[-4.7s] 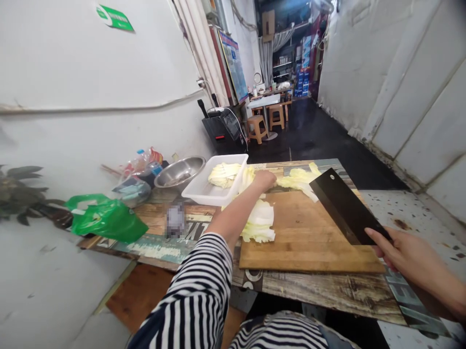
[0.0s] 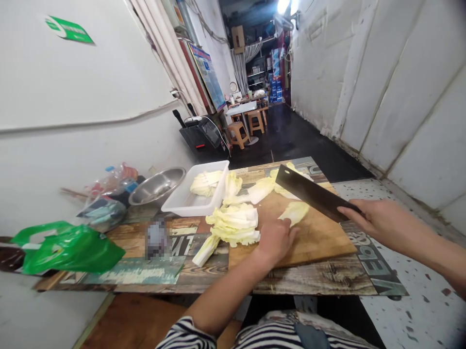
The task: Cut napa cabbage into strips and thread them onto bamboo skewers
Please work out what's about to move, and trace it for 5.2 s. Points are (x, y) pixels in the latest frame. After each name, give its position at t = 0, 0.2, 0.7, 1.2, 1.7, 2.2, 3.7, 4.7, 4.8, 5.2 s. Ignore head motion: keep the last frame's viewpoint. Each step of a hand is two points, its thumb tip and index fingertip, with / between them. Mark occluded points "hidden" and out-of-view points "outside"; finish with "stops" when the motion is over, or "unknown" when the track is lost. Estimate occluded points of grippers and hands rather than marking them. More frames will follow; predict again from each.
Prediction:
dark cleaver: (309, 193) (318, 195) (296, 211) (292, 215) (302, 207) (305, 187) (292, 213) (293, 184) (295, 185) (314, 198)
napa cabbage leaf: (293, 213) (287, 212) (287, 219) (287, 221) (273, 217) (241, 212) hidden hidden hidden hidden
napa cabbage leaf: (261, 189) (261, 189) (261, 189) (261, 189) (261, 189) (261, 189) (283, 220) (239, 209) (240, 211) hidden
left hand: (288, 225)/(287, 225) (283, 227)/(289, 224) (294, 233)/(293, 231) (295, 232)/(294, 231) (275, 226)/(281, 223) (250, 198)/(248, 199) (284, 229)/(285, 229) (228, 206)/(231, 210) (234, 198)/(235, 201) (260, 192)/(257, 190)
right hand: (340, 208)/(345, 216) (348, 213)/(354, 223) (320, 223)/(330, 233) (313, 219)/(325, 231) (322, 209)/(330, 214) (327, 197)/(331, 202) (315, 218)/(326, 226) (311, 187)/(316, 195) (314, 189)/(319, 198) (340, 211)/(350, 229)

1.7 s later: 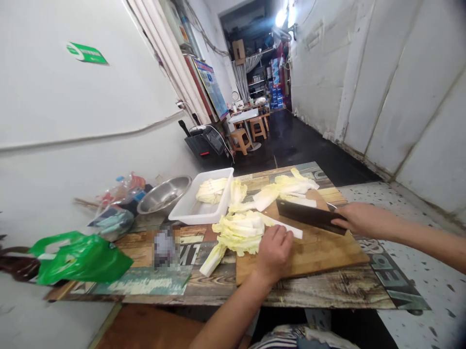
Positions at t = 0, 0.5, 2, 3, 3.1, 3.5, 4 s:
dark cleaver: (309, 215) (311, 195) (299, 221) (298, 191) (300, 193) (321, 207) (326, 210)
napa cabbage leaf: (280, 226) (248, 221) hidden hidden hidden hidden hidden
napa cabbage leaf: (266, 196) (266, 196) (290, 229) (246, 218) (247, 220) hidden hidden
napa cabbage leaf: hidden hidden (263, 194) (263, 194) (263, 194) (269, 191) (295, 226)
left hand: (283, 236)/(288, 233) (256, 207)/(254, 207) (292, 238)/(292, 238) (235, 216)/(237, 220) (240, 207)/(241, 210) (266, 200)/(263, 198) (294, 248)/(300, 239)
right hand: (330, 217)/(338, 223) (334, 205)/(339, 210) (324, 227)/(335, 236) (317, 195)/(322, 203) (320, 197)/(326, 205) (349, 220)/(360, 239) (353, 227)/(366, 245)

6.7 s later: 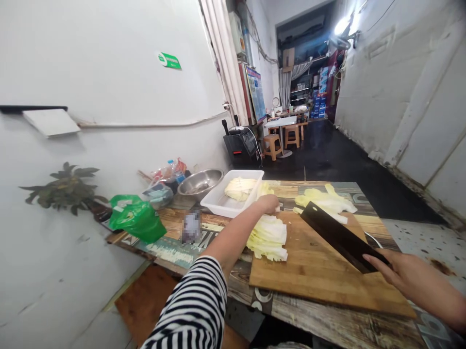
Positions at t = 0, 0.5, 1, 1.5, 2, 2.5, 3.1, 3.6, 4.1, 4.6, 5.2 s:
dark cleaver: hidden (359, 227) (333, 245) (327, 247) (322, 221) (318, 202) (336, 240) (345, 242) (354, 240) (363, 240) (349, 235)
napa cabbage leaf: (272, 207) (320, 231) (315, 249) (314, 252) (314, 252) (271, 220) (267, 220) hidden hidden hidden hidden
napa cabbage leaf: (266, 191) (266, 191) (266, 191) (266, 191) (266, 191) (266, 191) (266, 190) (267, 190) (288, 188) (300, 220) (327, 246)
small napa cabbage leaf: hidden hidden hidden hidden hidden hidden hidden hidden (281, 205) (282, 210) (285, 217)
left hand: (281, 209)/(277, 208) (320, 236)/(320, 237) (322, 265)/(318, 265) (324, 268)/(319, 267) (323, 266)/(318, 267) (282, 229)/(282, 232) (271, 206)/(267, 202) (277, 205)/(273, 199) (285, 193)/(283, 192) (311, 212)/(307, 204) (325, 261)/(322, 262)

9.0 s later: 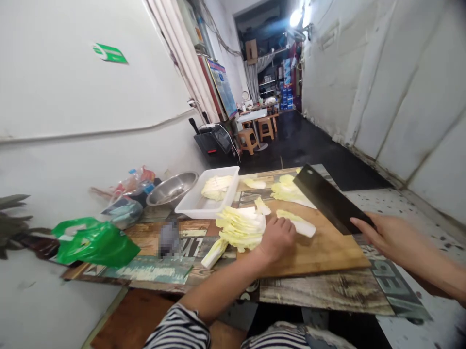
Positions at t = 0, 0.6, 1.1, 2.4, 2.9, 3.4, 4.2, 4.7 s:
dark cleaver: (328, 199) (303, 225) (304, 227) (293, 175) (315, 187) (355, 207) (302, 237) (306, 237)
napa cabbage leaf: (296, 223) (298, 233) (297, 235) hidden hidden hidden hidden hidden
napa cabbage leaf: (255, 183) (255, 183) (255, 183) (255, 183) (256, 178) (271, 200) (290, 241) (291, 243)
left hand: (287, 228)/(288, 229) (294, 243)/(297, 239) (294, 243)/(295, 241) (246, 193)/(249, 193) (268, 181)/(266, 177) (278, 208)/(280, 210) (291, 252)/(293, 249) (291, 256)/(296, 251)
right hand: (350, 219)/(355, 230) (329, 235)/(339, 245) (324, 234)/(337, 244) (316, 192)/(319, 191) unknown

